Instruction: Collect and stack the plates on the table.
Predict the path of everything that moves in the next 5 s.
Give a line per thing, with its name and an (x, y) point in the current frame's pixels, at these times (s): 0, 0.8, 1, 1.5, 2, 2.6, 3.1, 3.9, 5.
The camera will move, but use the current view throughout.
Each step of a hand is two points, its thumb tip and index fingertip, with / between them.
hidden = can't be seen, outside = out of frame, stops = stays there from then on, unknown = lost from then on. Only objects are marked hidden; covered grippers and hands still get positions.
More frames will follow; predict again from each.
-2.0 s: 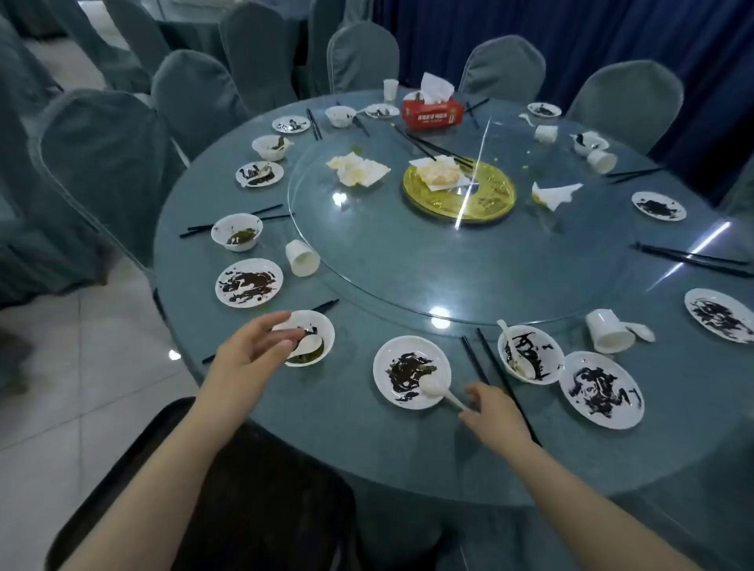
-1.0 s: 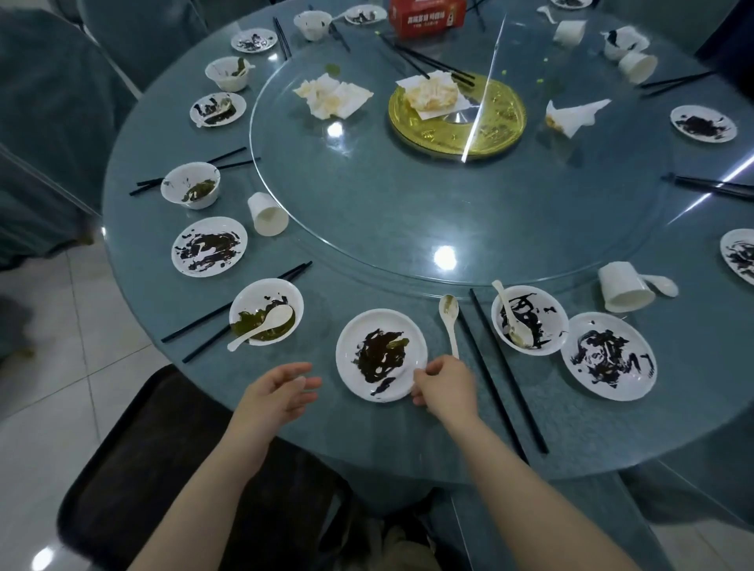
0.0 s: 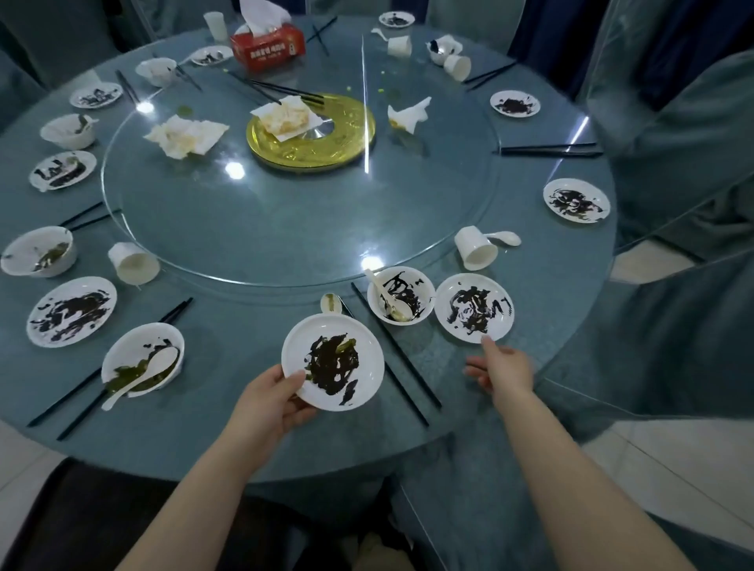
white plate with dark sauce and a green scrap: (332, 361) (362, 414) (418, 469) hidden hidden hidden hidden hidden hidden
white plate with black sauce squiggles: (474, 307) (468, 398) (475, 454) outside outside outside outside (695, 178) outside
white plate with green and dark smears: (576, 200) (576, 200) (576, 200) (576, 200) (576, 200) (576, 200) (576, 200) (576, 200) outside
left hand: (303, 373)/(314, 365) (311, 438)/(330, 427) (388, 468)/(405, 439) outside outside outside outside (704, 195)/(682, 186) outside
right hand: (483, 337)/(482, 351) (506, 437)/(506, 445) (547, 478)/(536, 482) outside outside outside outside (673, 170)/(673, 171) outside

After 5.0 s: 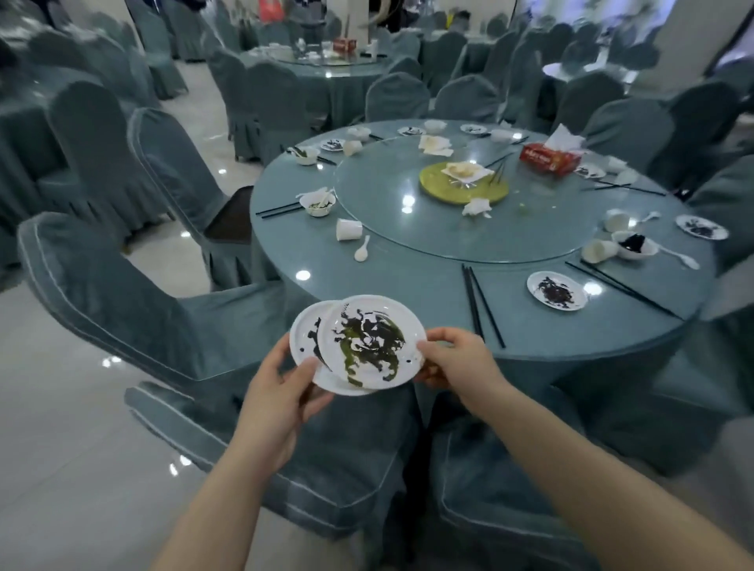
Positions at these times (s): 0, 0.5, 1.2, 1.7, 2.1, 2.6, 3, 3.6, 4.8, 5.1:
white plate with green and dark smears: (371, 341) (545, 391) (653, 339) (581, 312) (587, 321) (611, 341) (676, 316) hidden hidden hidden
white plate with a brown sauce blot: (556, 291) (556, 291) (556, 291) (556, 291) (554, 290) (594, 295) (702, 305) outside (666, 225) (714, 234)
white plate with dark sauce and a green speck: (701, 227) (701, 227) (701, 227) (701, 227) (701, 227) (701, 227) (701, 227) (701, 227) (703, 227) (741, 218)
left hand: (316, 358)/(309, 330) (527, 408)/(522, 371) (653, 352)/(634, 326) (588, 324)/(571, 306) (599, 335)/(578, 321) (626, 354)/(603, 342) (697, 320)/(686, 304) outside/(752, 237) (664, 226)/(660, 217) (720, 236)/(709, 225)
right hand: (417, 345)/(415, 343) (605, 408)/(596, 387) outside (640, 317)/(639, 316) (572, 296)/(575, 304) (625, 301)/(624, 295) (728, 297)/(726, 290) outside (715, 239)/(713, 242) outside

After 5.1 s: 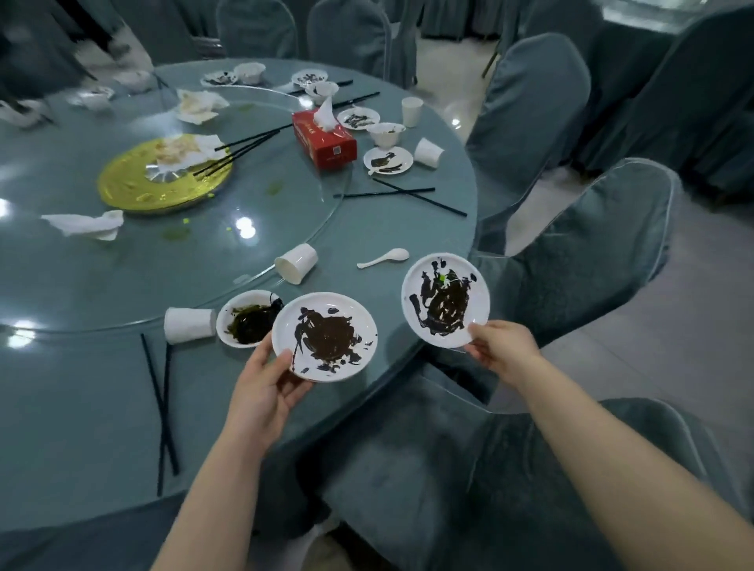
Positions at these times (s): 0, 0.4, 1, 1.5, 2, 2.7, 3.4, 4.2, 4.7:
white plate with a brown sauce blot: (324, 337) (363, 393) hidden hidden hidden hidden hidden hidden hidden
white plate with dark sauce and a green speck: (445, 300) (429, 349) (482, 355) (692, 238) (635, 159) (563, 113) (506, 114) (490, 129) (487, 141)
white soup spoon: (381, 167) (381, 167) (381, 167) (381, 167) (381, 167) (381, 167) (381, 167) (379, 168) (396, 186)
left hand: (292, 353)/(289, 327) (339, 400)/(326, 362) (445, 376)/(434, 339) (670, 260)/(674, 235) (620, 175)/(626, 160) (565, 130)/(559, 119) (512, 130)/(498, 128) (504, 153)/(493, 153) (501, 165)/(492, 166)
right hand: (467, 329)/(466, 329) (485, 354)/(477, 360) (545, 358)/(536, 338) outside outside (620, 77)/(616, 80) (498, 99)/(494, 100) (400, 163)/(396, 168) (403, 175)/(401, 176)

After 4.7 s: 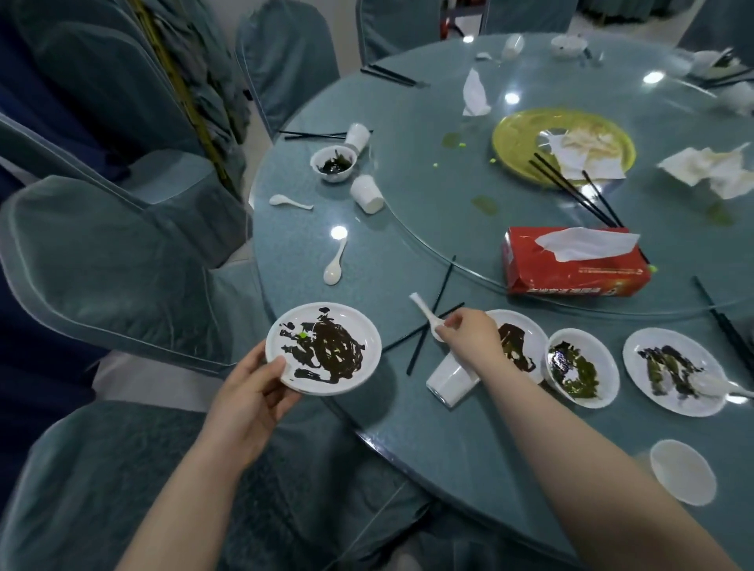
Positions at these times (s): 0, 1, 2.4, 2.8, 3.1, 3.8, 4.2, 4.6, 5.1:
white plate with dark sauce and a green speck: (323, 347) (310, 372) hidden hidden hidden hidden hidden hidden hidden
white plate with broad dark streaks: (516, 344) (473, 329) (449, 338) (485, 329) (496, 336) (513, 341) (515, 345) (515, 374) (406, 508)
white plate with green streaks: (675, 371) (675, 371) (675, 371) (675, 371) (675, 371) (657, 364) (694, 338) (634, 390) outside
white soup spoon: (429, 316) (438, 331) stops
white soup spoon: (715, 385) (715, 385) (715, 385) (708, 384) (695, 387) (728, 394) stops
left hand: (287, 359)/(287, 335) (272, 385)/(276, 361) (416, 344)/(415, 313) (459, 330)/(455, 303) (472, 336)/(472, 311) (487, 340)/(490, 317) (484, 346)/(492, 322) (484, 387)/(495, 356) outside/(406, 531)
right hand: (439, 327)/(444, 329) (480, 369)/(477, 380) (624, 404)/(622, 392) (728, 402)/(715, 387) (706, 398)/(715, 384) (687, 390)/(704, 405) (743, 373)/(752, 373) (716, 428)/(726, 427) outside

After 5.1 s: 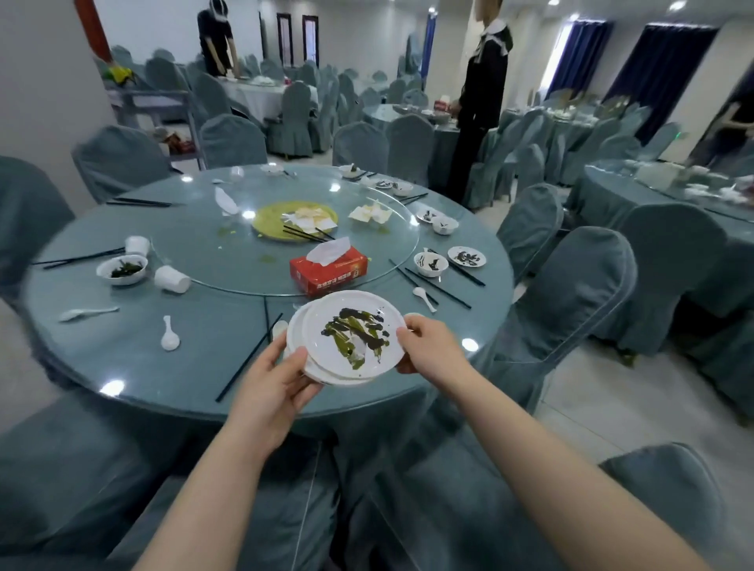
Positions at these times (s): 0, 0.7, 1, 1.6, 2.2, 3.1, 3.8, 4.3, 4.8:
white plate with green streaks: (355, 334) (590, 323) outside (695, 304) (622, 252) (497, 239) (457, 236) (493, 229) hidden
white plate with black sauce blotches: (467, 257) (467, 257) (467, 257) (467, 257) (467, 257) (467, 257) (463, 256) (495, 217) (545, 195)
left hand: (307, 350)/(302, 328) (546, 325)/(538, 302) (699, 355)/(695, 337) (677, 313)/(658, 300) (620, 260)/(608, 251) (504, 246)/(489, 243) (463, 241)/(455, 234) (499, 232)/(485, 227) (551, 194)/(542, 192)
right hand: (402, 330)/(387, 335) (631, 329)/(618, 326) outside outside (689, 242)/(680, 244) (527, 247)/(524, 248) (478, 263)/(479, 262) (515, 216)/(514, 218) (562, 195)/(557, 190)

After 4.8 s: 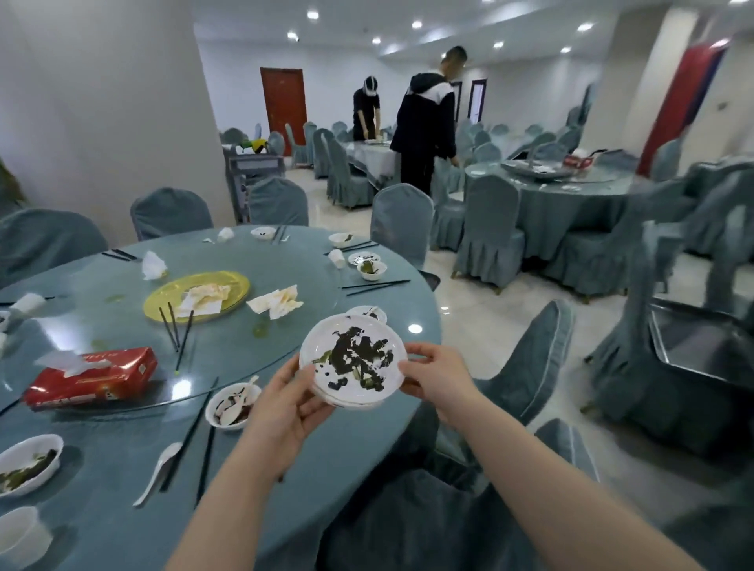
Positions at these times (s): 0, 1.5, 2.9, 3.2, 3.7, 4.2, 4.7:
white plate with black sauce blotches: (353, 358) (569, 241) (411, 231) (380, 239) (345, 247) (349, 245) hidden
white plate with brown sauce streaks: (363, 258) (363, 258) (363, 258) (363, 258) (365, 258) (349, 237) (349, 243)
left hand: (316, 367)/(320, 354) (562, 246)/(554, 239) (417, 237)/(413, 234) (388, 247)/(384, 243) (353, 250)/(343, 254) (355, 249)/(345, 251) (359, 237)/(353, 239)
right hand: (398, 366)/(395, 349) (643, 227)/(635, 229) (422, 216)/(419, 217) (391, 235)/(387, 234) (371, 257)/(375, 254) (361, 236)/(358, 236) (355, 237)/(344, 236)

